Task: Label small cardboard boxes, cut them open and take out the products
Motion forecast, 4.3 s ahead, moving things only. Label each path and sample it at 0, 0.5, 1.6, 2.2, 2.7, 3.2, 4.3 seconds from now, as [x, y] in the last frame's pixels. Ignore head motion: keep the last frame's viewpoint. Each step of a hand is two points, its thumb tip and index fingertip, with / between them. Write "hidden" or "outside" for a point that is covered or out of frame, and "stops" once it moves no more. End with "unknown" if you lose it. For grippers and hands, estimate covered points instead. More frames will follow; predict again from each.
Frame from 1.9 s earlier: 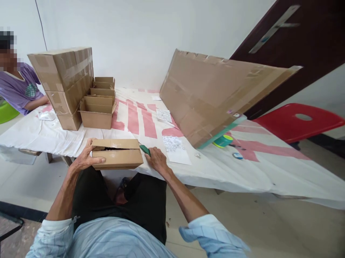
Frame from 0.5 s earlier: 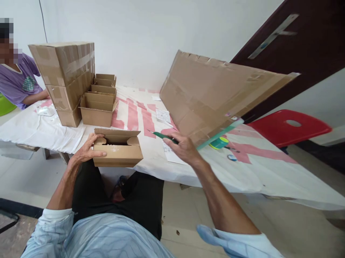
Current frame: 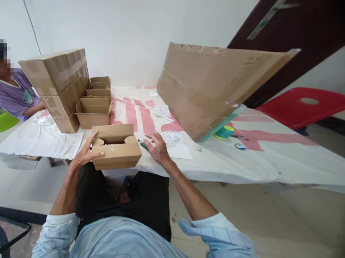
small cardboard box: [115, 148] [115, 145] [116, 147] [117, 157] [116, 150] [118, 150] [117, 142]
green utility knife: [144, 145] [151, 152] stops
red snack packet: hidden hidden [111, 153] [111, 153] [111, 153] hidden [107, 128]
right hand: [143, 140]/[142, 139] [130, 149]/[129, 149] [143, 136]/[139, 131] [144, 149]/[139, 140] [147, 141]/[145, 134] unknown

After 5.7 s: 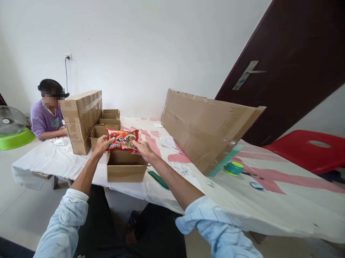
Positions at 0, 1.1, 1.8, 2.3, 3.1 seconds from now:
red snack packet: [123, 140] [128, 117] [125, 119] [101, 126] [107, 146]
left hand: [117, 137]/[112, 139] [115, 116]/[109, 117] [117, 126]/[109, 115] [97, 134]/[93, 126] [104, 150]/[100, 146]
right hand: [129, 140]/[132, 144] [141, 120]/[139, 125] [137, 124]/[136, 124] [138, 149]/[142, 151] unknown

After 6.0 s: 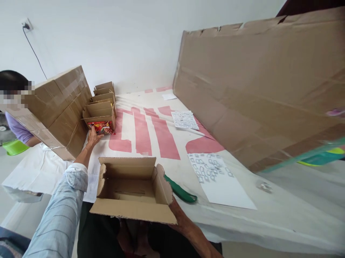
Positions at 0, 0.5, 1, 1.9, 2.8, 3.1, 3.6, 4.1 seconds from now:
small cardboard box: hidden [138, 184] [138, 178] [99, 131] [99, 135] stops
small taped cardboard box: hidden hidden [52, 176] [52, 176] [52, 176] [52, 180] [101, 197] [114, 193]
left hand: [103, 135]/[96, 129] [119, 187]/[121, 167] [122, 197]/[131, 190] [90, 136]/[95, 135] [43, 156]/[39, 153] [39, 166]/[40, 168] [80, 194]/[81, 178] [93, 218]/[94, 178]

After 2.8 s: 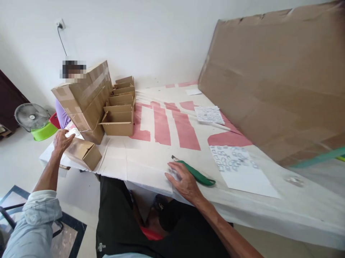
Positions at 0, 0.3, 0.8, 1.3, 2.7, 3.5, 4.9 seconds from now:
small taped cardboard box: [82, 153] [82, 154] [125, 169] [136, 168] [144, 171] [146, 171] [147, 169]
left hand: [75, 134]/[70, 133] [71, 142]/[71, 145] [108, 164]/[106, 155] [118, 183]/[118, 155] [146, 188]/[130, 154] [148, 188]/[132, 157] [152, 189]/[142, 162]
right hand: [166, 173]/[166, 166] [168, 172]/[167, 166] [164, 169]/[163, 164] [162, 170]/[156, 164] [133, 163]/[136, 166] [138, 166]/[141, 168] [143, 162]/[140, 166]

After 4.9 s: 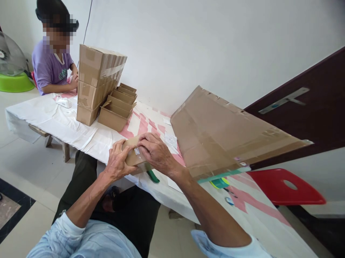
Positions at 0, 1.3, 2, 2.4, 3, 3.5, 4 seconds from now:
strip of clear tape: hidden hidden hidden hidden hidden [137, 154] [156, 139]
left hand: [135, 168]/[136, 147] [136, 166]/[131, 142] [136, 166]/[134, 143] [136, 167]/[133, 142] [136, 167]/[132, 143] [136, 167]/[132, 142] [131, 166]/[128, 141]
right hand: [141, 145]/[135, 149] [136, 145]/[132, 148] [136, 146]/[135, 151] [137, 146]/[134, 150] [135, 146]/[135, 151] [134, 150]/[133, 152] [157, 137]/[159, 141]

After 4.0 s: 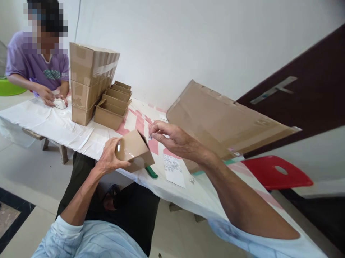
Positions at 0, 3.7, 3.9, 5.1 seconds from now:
small taped cardboard box: [135, 150] hidden [113, 142] [113, 142]
strip of clear tape: [150, 136] [193, 170] [192, 169] [181, 171]
right hand: [152, 134]/[154, 138] [199, 163]/[195, 168] [201, 165]/[196, 169] [195, 168]/[185, 174]

